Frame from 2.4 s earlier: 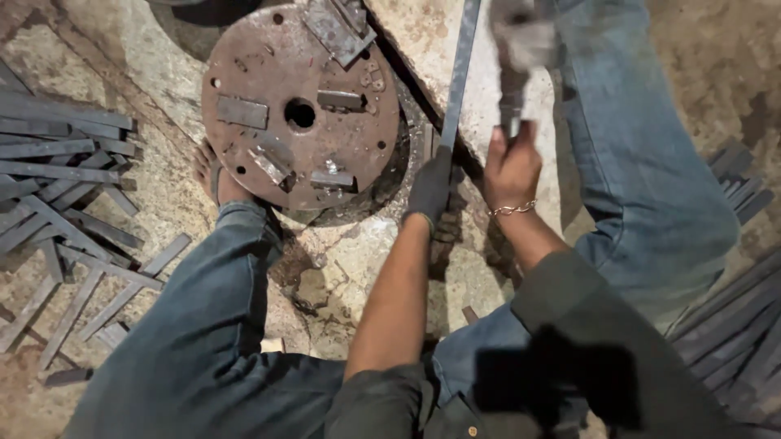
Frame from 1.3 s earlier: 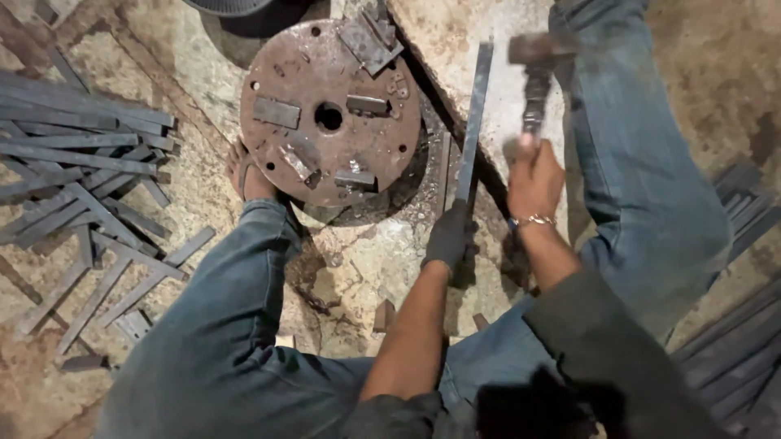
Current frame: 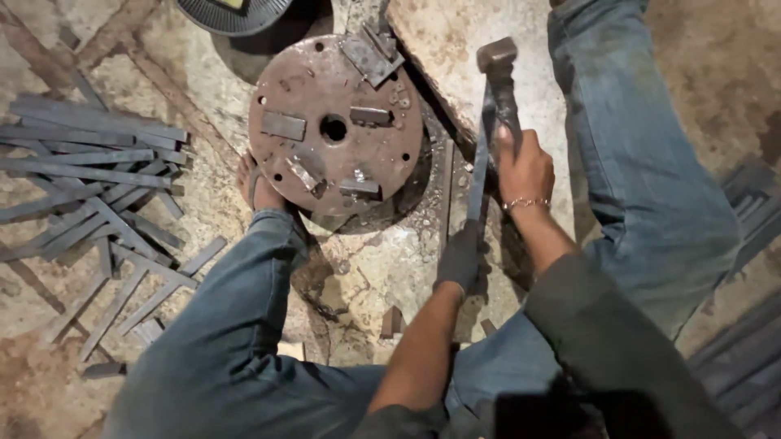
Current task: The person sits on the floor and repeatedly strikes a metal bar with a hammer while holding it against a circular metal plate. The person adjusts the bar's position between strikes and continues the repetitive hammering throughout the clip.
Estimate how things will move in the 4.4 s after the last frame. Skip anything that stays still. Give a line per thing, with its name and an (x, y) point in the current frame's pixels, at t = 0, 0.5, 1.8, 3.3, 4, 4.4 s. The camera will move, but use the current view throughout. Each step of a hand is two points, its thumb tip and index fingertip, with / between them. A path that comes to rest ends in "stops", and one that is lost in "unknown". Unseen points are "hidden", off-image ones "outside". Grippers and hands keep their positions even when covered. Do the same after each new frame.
metal-handled hammer: (506, 112) (525, 124) (519, 135) (523, 107) (513, 107) (527, 124)
flat grey steel bar: (482, 159) (472, 128) (479, 92) (484, 104) (481, 159) (482, 143)
left hand: (473, 218)/(486, 239) (461, 189)/(478, 218) (466, 135)/(493, 163) (469, 176)/(480, 204) (483, 219)/(488, 242) (481, 210)/(485, 236)
right hand: (501, 131)/(518, 145) (517, 143)/(533, 157) (525, 124)/(534, 115) (510, 133)/(524, 141) (502, 135)/(514, 152) (512, 145)/(522, 161)

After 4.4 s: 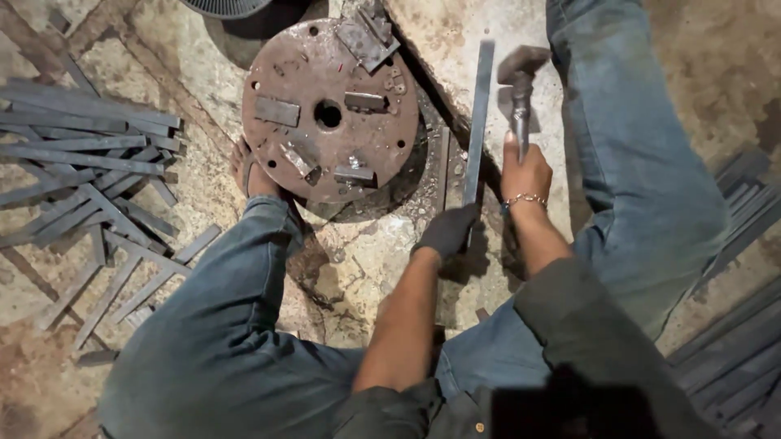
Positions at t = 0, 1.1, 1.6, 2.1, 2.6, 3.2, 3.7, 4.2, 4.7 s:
metal-handled hammer: (521, 117) (522, 109) (496, 111) (510, 87) (526, 89) (507, 92) (506, 98) (532, 114) (529, 109)
flat grey steel bar: (477, 137) (473, 87) (470, 94) (482, 130) (468, 117) (480, 139) (479, 146) (487, 61) (494, 66)
left hand: (476, 204)/(481, 230) (470, 163)/(484, 179) (470, 185)/(470, 191) (480, 210)/(480, 230) (437, 186)/(460, 189) (477, 214)/(478, 230) (478, 217)/(475, 230) (475, 106)/(512, 131) (487, 100)/(519, 125)
right hand: (506, 138)/(517, 154) (508, 136)/(513, 154) (486, 144)/(502, 156) (495, 117)/(511, 131) (513, 115)/(515, 134) (505, 110)/(519, 124) (498, 124)/(514, 138) (518, 129)/(518, 147) (514, 127)/(501, 132)

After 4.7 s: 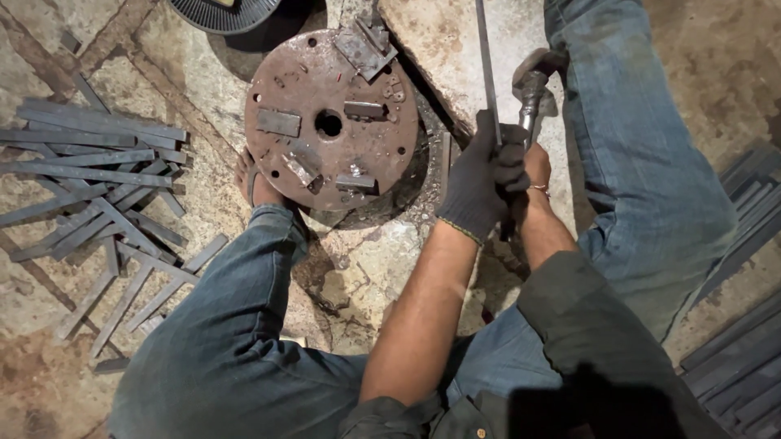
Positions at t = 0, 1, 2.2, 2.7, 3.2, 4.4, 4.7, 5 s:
flat grey steel bar: (489, 79) (486, 116) (488, 82) (486, 83) (471, 91) (468, 84) (485, 73) (481, 84)
left hand: (483, 112)/(515, 136) (484, 200)/(482, 207) (478, 110)/(518, 132) (475, 106)/(512, 136) (473, 153)/(488, 171) (468, 140)/(489, 159) (480, 101)/(520, 126) (475, 113)/(508, 143)
right hand: (513, 136)/(500, 141) (500, 134)/(516, 143) (510, 144)/(494, 154) (509, 141)/(492, 143) (509, 135)/(510, 157) (506, 127)/(510, 152) (498, 142)/(501, 151) (508, 134)/(500, 151)

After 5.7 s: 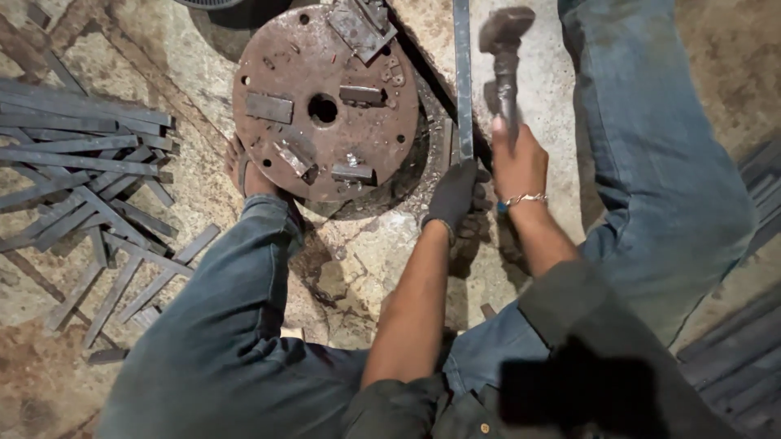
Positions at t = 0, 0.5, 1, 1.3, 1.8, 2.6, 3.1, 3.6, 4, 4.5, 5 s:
metal-handled hammer: (508, 91) (499, 107) (529, 102) stops
flat grey steel bar: (464, 85) (474, 92) (470, 89) (472, 70) (501, 91) (81, 136) stops
left hand: (470, 161)/(483, 178) (473, 171)/(484, 189) (461, 180)/(471, 193) (477, 193)/(481, 201) (452, 194)/(453, 199) (436, 142)/(432, 145) (446, 205)/(431, 203) (468, 201)/(444, 201) (466, 203)/(442, 202) stops
right hand: (496, 122)/(503, 139) (492, 129)/(510, 145) (503, 127)/(528, 112) (458, 153)/(483, 140) (498, 153)/(523, 150) (365, 218)/(361, 185) (607, 128)/(640, 100) (677, 220)/(733, 231) (685, 232)/(719, 230) (699, 241)/(723, 243) (691, 253)/(698, 257)

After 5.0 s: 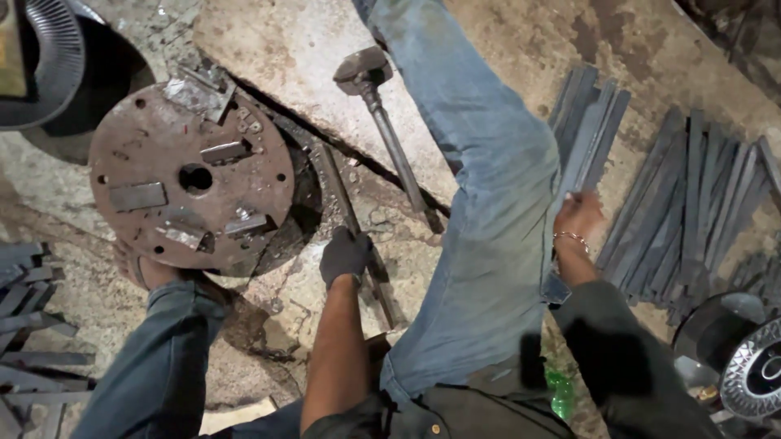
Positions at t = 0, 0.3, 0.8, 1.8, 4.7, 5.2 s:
flat grey steel bar: (598, 152) (596, 157) (581, 160) (280, 102) hidden hidden
brownish steel bar: (358, 235) (354, 243) (338, 229) (268, 100) hidden hidden
left hand: (362, 235)/(347, 242) (361, 239)/(347, 244) (348, 234)/(339, 236) (299, 140)/(288, 126) (172, 242)/(124, 231) (193, 251)/(129, 231)
right hand: (566, 194)/(573, 195) (577, 193)/(576, 200) (575, 188)/(590, 183) (321, 159)/(317, 134) unknown

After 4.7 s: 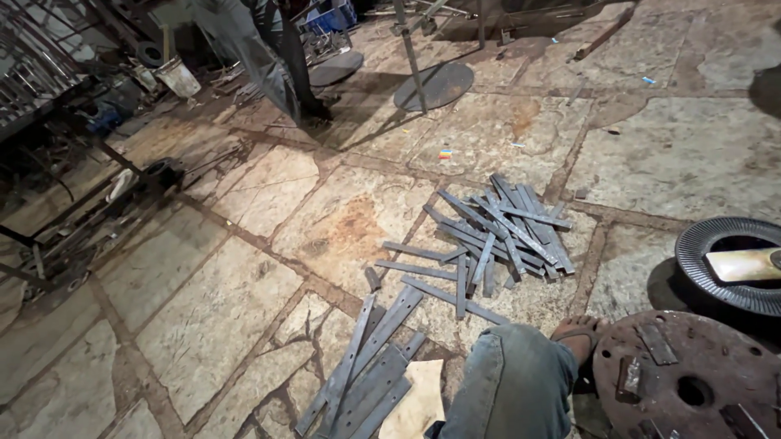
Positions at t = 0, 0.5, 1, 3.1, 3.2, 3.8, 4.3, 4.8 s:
left hand: (601, 359)/(605, 325) (598, 377)/(609, 330) outside outside outside outside outside outside

